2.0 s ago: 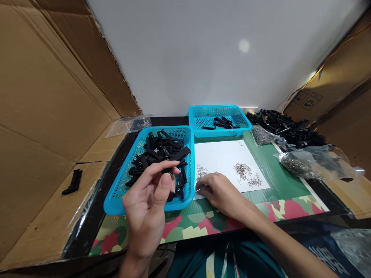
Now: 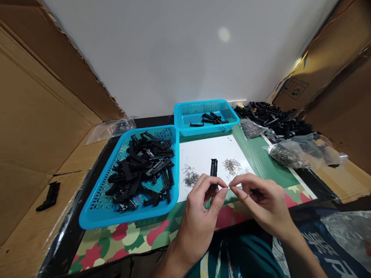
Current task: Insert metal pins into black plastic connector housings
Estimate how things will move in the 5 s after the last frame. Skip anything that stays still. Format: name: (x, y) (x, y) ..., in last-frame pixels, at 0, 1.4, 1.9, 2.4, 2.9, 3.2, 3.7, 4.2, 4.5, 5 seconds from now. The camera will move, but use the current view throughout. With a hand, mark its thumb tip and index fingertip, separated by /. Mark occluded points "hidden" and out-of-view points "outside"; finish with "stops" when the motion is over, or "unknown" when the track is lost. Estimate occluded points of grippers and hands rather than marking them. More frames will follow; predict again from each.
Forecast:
black plastic connector housing: (213, 173) (215, 174) (217, 180) (219, 182) (220, 184) (219, 185) (221, 184) (216, 182) (210, 184) (207, 187)
thin metal rod tool: (248, 196) hidden (233, 207) (240, 214) (240, 217) (234, 218) hidden hidden hidden (217, 169)
left hand: (226, 187)/(228, 190) (220, 183)/(223, 197) (218, 192)/(215, 168) unknown
right hand: (234, 189)/(230, 190) (232, 190)/(229, 194) (228, 195)/(219, 195) (233, 199)/(221, 199) (231, 203)/(221, 203) (227, 202)/(219, 204) (235, 188)/(221, 193) (225, 181)/(217, 188) (221, 178)/(209, 177) (209, 174)/(207, 183)

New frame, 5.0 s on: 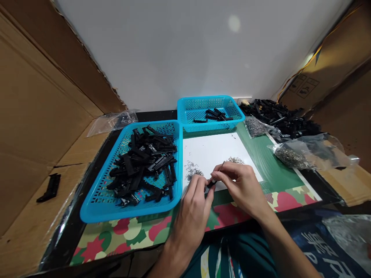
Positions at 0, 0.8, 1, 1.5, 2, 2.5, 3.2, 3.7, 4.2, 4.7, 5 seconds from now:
black plastic connector housing: (210, 184) (214, 174) (208, 173) (215, 172) (219, 167) (217, 167) (217, 181) (217, 184) stops
thin metal rod tool: (221, 167) (260, 149) (249, 160) (249, 158) (258, 161) (242, 176) hidden hidden hidden hidden (233, 158)
left hand: (210, 186)/(213, 191) (209, 184)/(211, 183) (210, 185)/(210, 181) (214, 188)/(222, 185) (229, 182)/(234, 179) (227, 183)/(229, 188) (218, 188)/(219, 173) (219, 190)/(221, 179) (217, 190)/(223, 181) (215, 192)/(222, 179) (213, 192)/(221, 179)
right hand: (213, 171)/(211, 180) (252, 153)/(243, 155) (253, 156)/(250, 162) (249, 161)/(250, 167) (249, 165)/(248, 169) (232, 180)/(229, 181) (233, 169)/(237, 179) (223, 170)/(225, 178) (223, 173)/(224, 180) (233, 162)/(225, 162) (223, 162)/(226, 167)

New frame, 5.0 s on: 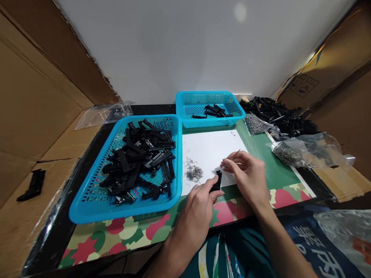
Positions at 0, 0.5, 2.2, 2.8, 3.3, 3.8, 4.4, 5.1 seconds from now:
black plastic connector housing: hidden hidden hidden hidden hidden (151, 152) (230, 183) (224, 179)
thin metal rod tool: (235, 155) (232, 156) hidden (256, 157) (254, 161) (261, 158) (253, 166) (242, 169)
left hand: (213, 190)/(221, 176) (209, 189)/(221, 177) (152, 160)/(149, 159) unknown
right hand: (225, 159)/(227, 164) (221, 161)/(223, 167) (253, 153)/(250, 158) (253, 159)/(251, 162) (252, 162)/(252, 165) (259, 158)/(259, 163) (249, 168)/(246, 165) (237, 171)/(231, 165)

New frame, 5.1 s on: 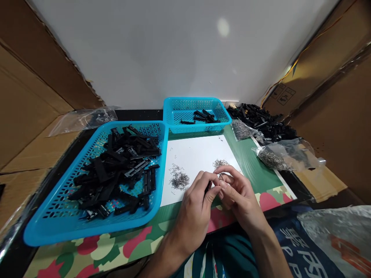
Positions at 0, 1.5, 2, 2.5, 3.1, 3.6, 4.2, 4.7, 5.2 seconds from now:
black plastic connector housing: (208, 188) (210, 186) (212, 190) (211, 194) (207, 197) (208, 196) (209, 196) (207, 194) (207, 194)
thin metal rod tool: (225, 177) (233, 184) (229, 185) (234, 179) (241, 172) (229, 175) (224, 175) (223, 175) (227, 173)
left hand: (219, 183)/(222, 189) (208, 189)/(214, 179) (205, 195)/(215, 193) (207, 200)/(212, 203) (201, 206)/(209, 205) (201, 205)/(210, 205) (200, 207)/(208, 211) (201, 201)/(209, 202) (202, 200)/(208, 200)
right hand: (220, 180)/(215, 173) (222, 183)/(227, 194) (220, 182)/(225, 194) (218, 187)/(221, 197) (231, 174)/(227, 175) (220, 177)/(219, 181) (216, 179)/(217, 184) (217, 176)/(216, 183) (218, 175)/(217, 181)

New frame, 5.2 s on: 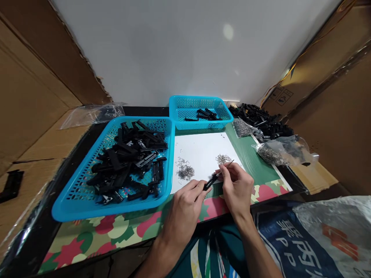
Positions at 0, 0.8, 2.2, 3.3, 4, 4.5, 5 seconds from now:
black plastic connector housing: (210, 182) (211, 183) (205, 183) (205, 176) (202, 176) (202, 174) (209, 176)
thin metal rod tool: (230, 164) (226, 162) hidden hidden (225, 189) (231, 181) (238, 173)
left hand: (206, 188)/(212, 188) (204, 189)/(212, 189) (205, 191)/(212, 190) (205, 186)/(210, 187) (199, 179)/(201, 185) (201, 181)/(194, 168) (204, 190)/(213, 193)
right hand: (221, 165)/(220, 171) (219, 165)/(218, 171) (195, 156)/(192, 156) (207, 183)/(207, 185) (216, 180)/(210, 179) (216, 174)/(211, 181) (214, 170)/(215, 180)

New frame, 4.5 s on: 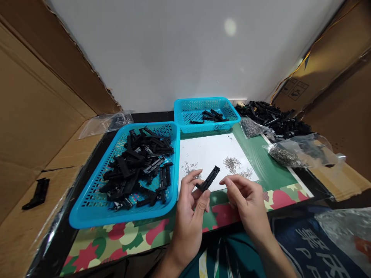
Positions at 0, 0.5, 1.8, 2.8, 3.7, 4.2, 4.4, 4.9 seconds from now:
black plastic connector housing: (209, 180) (217, 182) (223, 192) (214, 181) (216, 185) (216, 193) (218, 187) (211, 188)
thin metal rod tool: (241, 188) (248, 179) (261, 223) (249, 228) (243, 240) (244, 225) (242, 221) (233, 192)
left hand: (208, 188)/(201, 173) (212, 197)/(222, 200) (217, 195)/(215, 205) (214, 191)/(214, 200) (210, 198)/(214, 176) (205, 189)/(208, 184) (207, 189)/(206, 190) (212, 194)/(213, 189)
right hand: (224, 180)/(219, 187) (222, 176)/(223, 186) (220, 205)/(217, 206) (225, 202)/(219, 201) (225, 203)/(218, 203) (225, 197)/(215, 196) (229, 191)/(217, 194) (225, 186)/(218, 187)

